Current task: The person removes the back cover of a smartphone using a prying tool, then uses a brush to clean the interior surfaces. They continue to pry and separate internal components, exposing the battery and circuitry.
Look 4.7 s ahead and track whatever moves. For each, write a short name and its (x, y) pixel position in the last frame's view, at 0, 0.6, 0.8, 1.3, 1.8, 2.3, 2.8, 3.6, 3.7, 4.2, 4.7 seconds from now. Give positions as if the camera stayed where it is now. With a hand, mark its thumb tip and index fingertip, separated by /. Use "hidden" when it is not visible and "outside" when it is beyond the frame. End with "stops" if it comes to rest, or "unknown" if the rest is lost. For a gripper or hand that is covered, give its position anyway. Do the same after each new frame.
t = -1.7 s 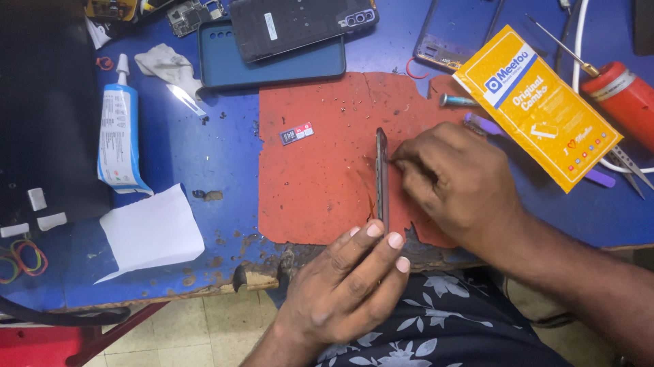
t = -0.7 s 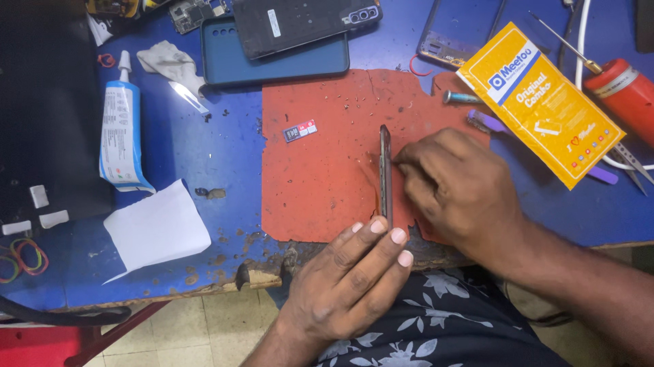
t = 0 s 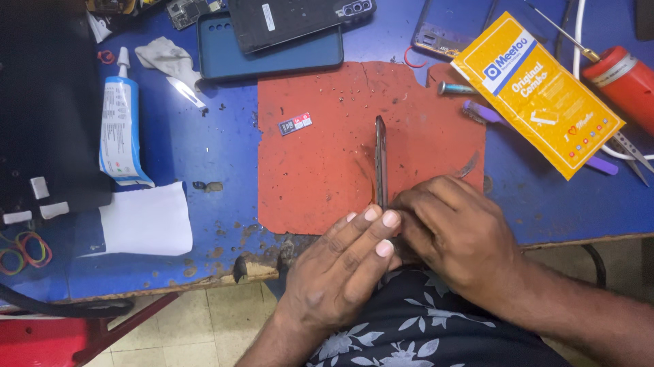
opened smartphone chassis: (381, 181) (385, 183) (386, 183) (385, 184) (380, 183) (382, 181) (381, 183) (380, 179) (380, 181) (365, 189) (340, 224)
small metal prying blade: hidden hidden hidden hidden (391, 135) (391, 130) (393, 177) hidden hidden hidden (457, 181)
left hand: (397, 258)/(384, 246) (391, 251)/(389, 241) (387, 250)/(391, 238) (393, 254)/(390, 241) (396, 251)/(384, 244) (398, 252)/(387, 244) (398, 256)/(387, 245) (395, 254)/(386, 239) (394, 253)/(386, 240) (391, 270)/(351, 233) (240, 208)/(298, 133)
right hand: (401, 221)/(402, 205) (405, 265)/(404, 244) (409, 273)/(405, 253) (414, 261)/(416, 254) (410, 137)/(407, 130) (406, 134)/(402, 124) (403, 186)/(402, 174) (407, 265)/(403, 245) (407, 267)/(404, 253) (433, 231)/(425, 223) (470, 184)/(471, 168)

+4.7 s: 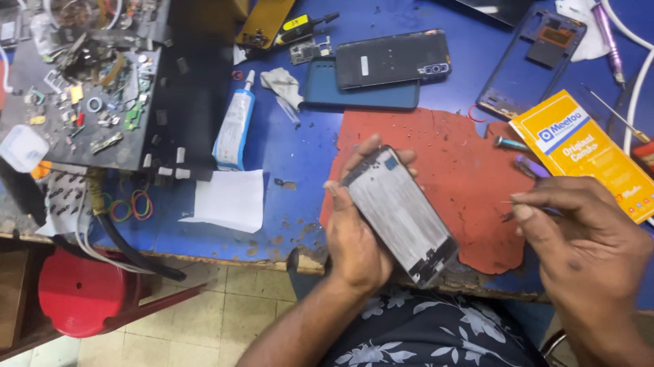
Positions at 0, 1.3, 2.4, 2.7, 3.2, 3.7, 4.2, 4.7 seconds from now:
opened smartphone chassis: (399, 216) (458, 196) (455, 199) (456, 199) (456, 201) (435, 232) (434, 242) (428, 251)
small metal prying blade: (509, 203) (411, 196) (409, 197) (404, 208) (403, 216) (397, 194) (394, 199) (395, 200)
left hand: (324, 184)/(374, 139) (401, 221)/(410, 154) (403, 217)/(411, 155) (411, 212)/(411, 156) (402, 216)/(415, 157) (376, 205)/(414, 165) (374, 200)/(419, 169) (370, 196)/(424, 171)
right hand: (522, 208)/(524, 194) (428, 206)/(428, 191) (418, 208)/(425, 193) (410, 217)/(419, 203) (410, 225)/(415, 211) (413, 205)/(415, 191) (402, 212)/(408, 196) (408, 211)/(410, 193)

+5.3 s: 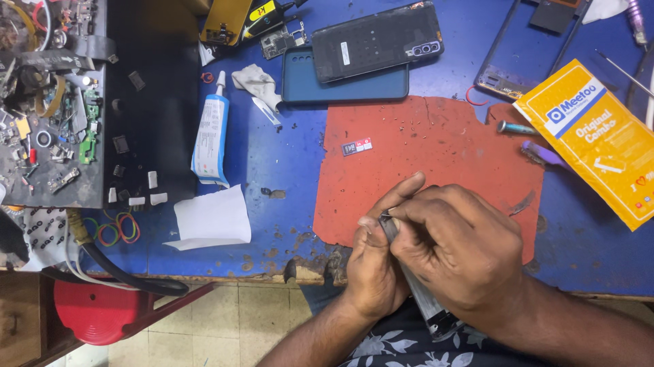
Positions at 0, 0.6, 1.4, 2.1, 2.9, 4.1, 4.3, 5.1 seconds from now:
opened smartphone chassis: (424, 267) (424, 270) (431, 263) (439, 251) (441, 245) (448, 232) stops
small metal prying blade: (387, 213) (382, 220) (396, 225) (401, 215) (394, 226) (410, 198) (410, 198) (418, 183)
left hand: (363, 218)/(419, 181) (360, 213)/(417, 181) (368, 221)/(415, 174) (371, 231)/(407, 176) (380, 235)/(406, 171) (378, 232)/(410, 171) stops
right hand: (398, 220)/(408, 209) (388, 235)/(397, 216) (407, 233)/(412, 218) (406, 223)/(420, 215) (398, 235)/(415, 222) (427, 207)/(429, 190) (425, 207)/(428, 191) (428, 191)/(436, 180)

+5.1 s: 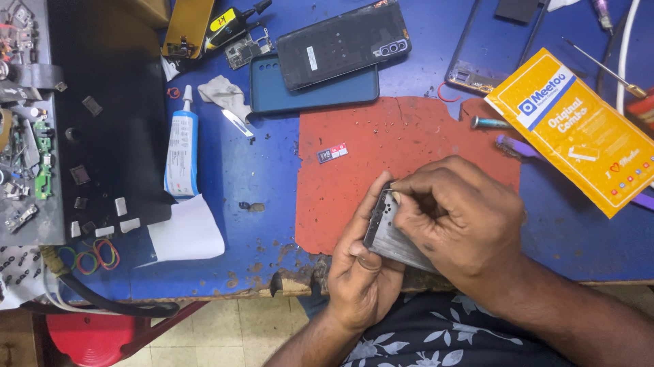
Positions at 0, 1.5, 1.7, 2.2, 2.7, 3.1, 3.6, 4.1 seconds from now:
opened smartphone chassis: (427, 239) (417, 237) (415, 236) (419, 236) (422, 223) (430, 220) (344, 234) (375, 268)
small metal prying blade: (389, 190) (367, 201) (366, 200) (376, 201) (423, 187) (457, 187) (499, 187) (499, 187)
purple toothbrush: (567, 169) (567, 169) (567, 169) (567, 169) (567, 169) (567, 169) (602, 189) (601, 181)
yellow Meetoo packet: (574, 131) (574, 131) (574, 131) (574, 131) (574, 131) (574, 131) (603, 135) (613, 106)
left hand: (354, 246)/(385, 179) (397, 282)/(362, 178) (396, 280)/(364, 182) (402, 279)/(369, 183) (399, 279)/(369, 183) (403, 282)/(368, 182) (255, 239)/(297, 144) (373, 249)/(358, 153)
right hand: (400, 197)/(407, 184) (386, 213)/(384, 200) (383, 213)/(383, 199) (387, 208)/(398, 198) (426, 196)/(443, 192) (481, 179)/(497, 173) (579, 193)/(593, 180) (588, 170)/(599, 158)

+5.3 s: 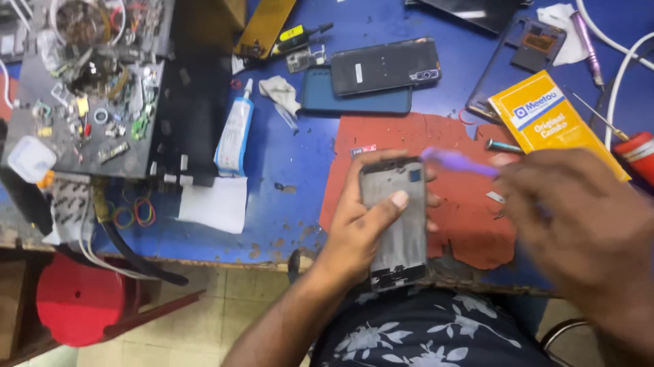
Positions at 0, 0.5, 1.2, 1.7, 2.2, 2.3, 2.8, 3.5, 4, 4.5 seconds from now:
opened smartphone chassis: (393, 222) (395, 232) (392, 205) (371, 184) (310, 162) (304, 162) (312, 168) (329, 171) (337, 173) (447, 175)
purple toothbrush: (490, 172) (439, 184) (437, 156) (452, 187) (382, 247) (402, 248) (378, 232) (386, 225) (442, 218) (491, 221)
left hand: (404, 203)/(401, 159) (410, 219)/(406, 169) (402, 186)/(381, 138) (326, 155)/(348, 116) (239, 148)/(285, 113) (229, 143)/(275, 107) (227, 152)/(274, 112) (270, 139)/(286, 107) (264, 121)/(291, 88) (415, 116)/(456, 81)
right hand: (497, 184)/(501, 167) (450, 205)/(450, 184) (445, 186)/(448, 174) (462, 205)/(471, 194) (411, 272)/(402, 252) (420, 271)/(412, 253) (416, 246)/(403, 223) (408, 253)/(396, 224) (455, 237)/(447, 216) (440, 223)/(425, 165)

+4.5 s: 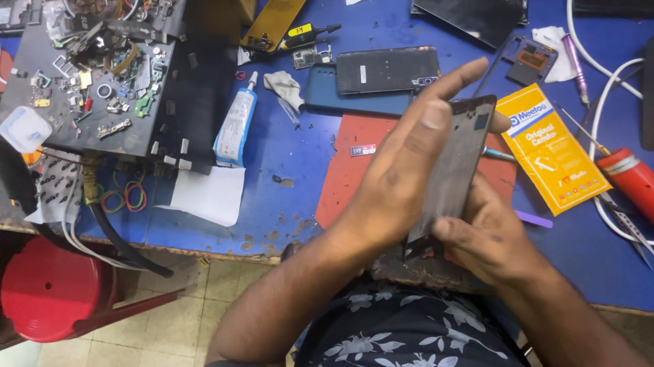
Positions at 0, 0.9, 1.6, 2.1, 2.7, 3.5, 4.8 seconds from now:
opened smartphone chassis: (453, 173) (501, 186) (500, 179) (499, 179) (465, 208) (441, 221) (437, 220)
left hand: (435, 109)/(470, 81) (421, 246)/(427, 218) (423, 242)/(432, 208) (425, 241)/(432, 210) (448, 213)/(438, 206) (406, 218)/(404, 219) (438, 234)/(419, 209)
right hand: (441, 221)/(426, 165) (461, 218)/(470, 200) (462, 208)/(472, 198) (463, 211)/(465, 197) (430, 237)/(422, 216) (431, 235)/(424, 226) (450, 230)/(443, 208)

